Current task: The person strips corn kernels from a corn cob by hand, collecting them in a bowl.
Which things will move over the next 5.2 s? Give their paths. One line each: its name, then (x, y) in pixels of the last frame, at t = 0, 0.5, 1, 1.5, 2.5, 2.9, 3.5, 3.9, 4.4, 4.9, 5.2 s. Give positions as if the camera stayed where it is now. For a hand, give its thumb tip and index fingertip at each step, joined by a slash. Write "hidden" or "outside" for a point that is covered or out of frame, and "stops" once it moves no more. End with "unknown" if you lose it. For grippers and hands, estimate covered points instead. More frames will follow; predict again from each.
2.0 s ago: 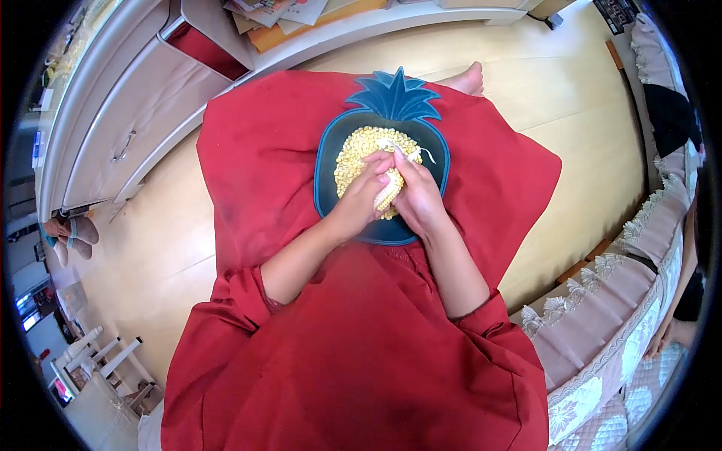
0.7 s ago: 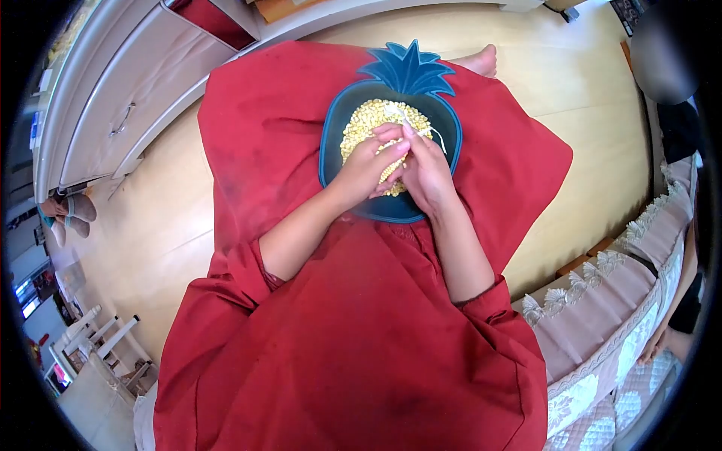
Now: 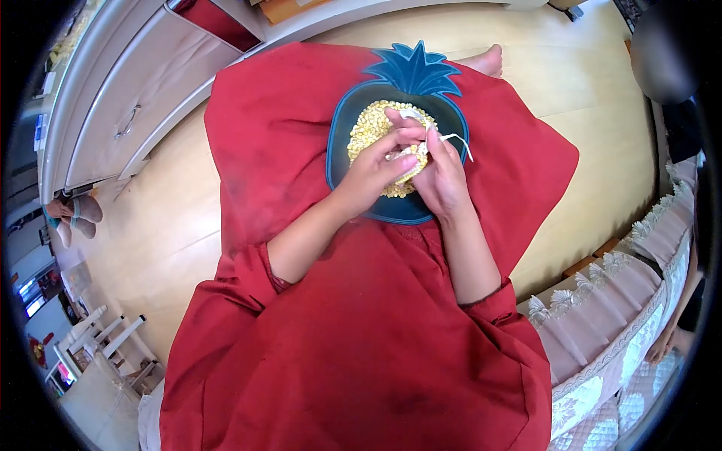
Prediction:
corn cob: (407, 162) (405, 162) (407, 157) (401, 164) (414, 166) (415, 169) (429, 171) stops
left hand: (413, 156)/(421, 139) (422, 177)/(423, 140) (420, 166)/(420, 139) (392, 135)/(420, 145) (417, 163)/(426, 139) (402, 149)/(426, 158) (377, 124)/(424, 149) (392, 146)/(420, 148) (394, 157)/(416, 154) (403, 157)/(412, 166) (402, 152)/(410, 167)
right hand: (435, 128)/(402, 130) (440, 128)/(403, 120) (439, 126)/(407, 127) (425, 127)/(392, 133) (431, 123)/(413, 140) (435, 122)/(419, 142) (447, 120)/(432, 145) stops

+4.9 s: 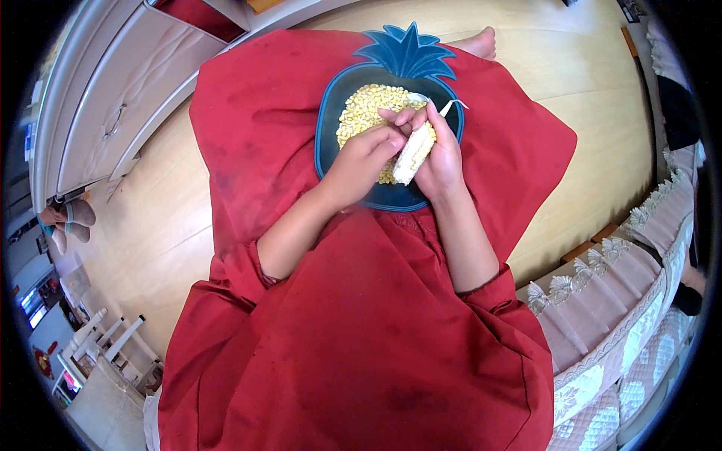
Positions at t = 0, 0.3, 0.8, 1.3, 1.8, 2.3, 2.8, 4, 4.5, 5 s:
corn cob: (414, 153) (417, 154) (423, 153) (426, 154) (403, 135) (384, 128) (390, 121) (401, 139) (396, 139) (395, 139)
left hand: (394, 142)/(404, 151) (393, 137)/(402, 152) (379, 127)/(401, 121) (382, 152)/(391, 141) unknown
right hand: (436, 104)/(420, 126) (439, 104)/(423, 126) (445, 102)/(431, 126) (445, 102)/(433, 126) (414, 84)/(404, 105) (399, 76)/(384, 92) (410, 74)/(395, 86) (421, 92)/(400, 111) (412, 94)/(385, 113) (420, 94)/(392, 108)

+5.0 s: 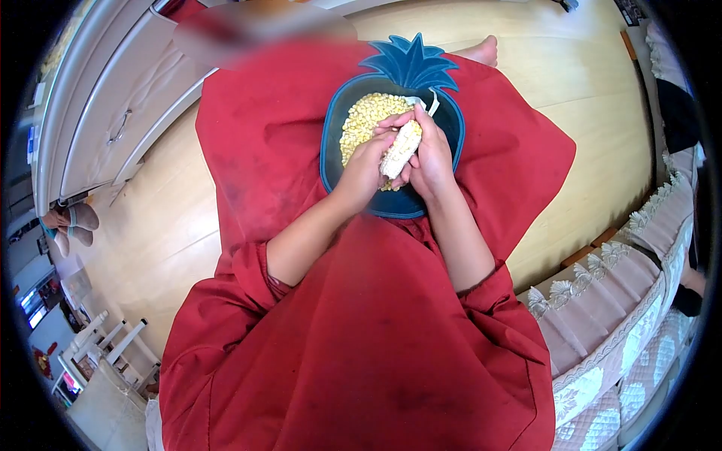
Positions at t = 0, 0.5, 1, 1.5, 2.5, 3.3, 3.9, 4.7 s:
left hand: (386, 129)/(412, 138) (400, 140)/(416, 154) (400, 132)/(416, 152) (384, 128)/(408, 146) (387, 128)/(405, 140) (401, 133)/(412, 136) (385, 126)/(407, 144) (384, 127)/(406, 141)
right hand: (424, 106)/(397, 120) (426, 108)/(403, 123) (421, 106)/(398, 123) (420, 108)/(395, 125) (416, 108)/(381, 117) (412, 109)/(380, 122) (421, 106)/(391, 120) (415, 109)/(383, 120)

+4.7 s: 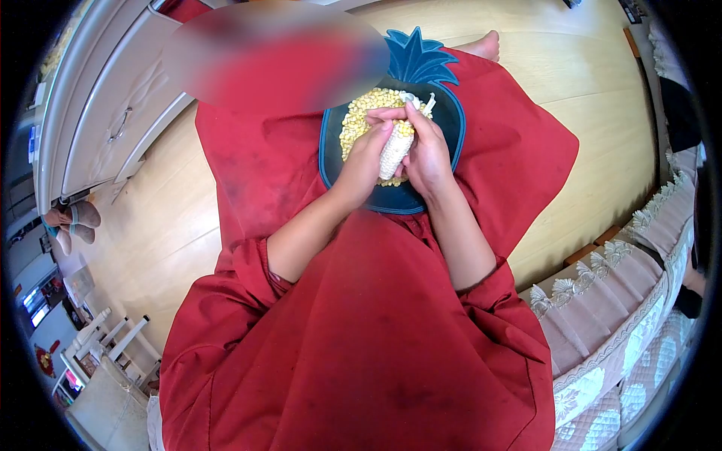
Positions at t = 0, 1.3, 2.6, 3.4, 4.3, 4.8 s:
left hand: (383, 122)/(406, 136) (383, 126)/(402, 133) (371, 120)/(401, 133) (389, 132)/(404, 142) (404, 132)/(416, 145) (393, 130)/(411, 142)
right hand: (414, 103)/(382, 114) (417, 101)/(371, 108) (402, 112)/(362, 118) (402, 119)/(361, 128) (407, 110)/(365, 118) (407, 112)/(368, 129)

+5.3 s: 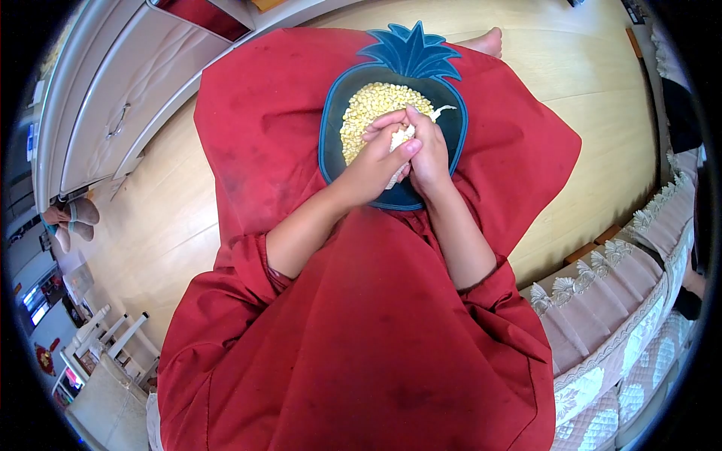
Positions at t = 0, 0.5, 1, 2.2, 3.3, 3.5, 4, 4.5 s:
left hand: (415, 141)/(419, 137) (409, 131)/(418, 139) (385, 120)/(408, 135) (409, 136)/(416, 138) (394, 131)/(417, 140) (398, 136)/(415, 135) (415, 152)/(408, 118) (416, 154)/(408, 128)
right hand: (413, 107)/(378, 126) (412, 109)/(379, 127) (413, 107)/(377, 125) (414, 105)/(373, 118) (419, 107)/(381, 122) (422, 108)/(383, 111) (431, 101)/(389, 86) (432, 102)/(384, 97)

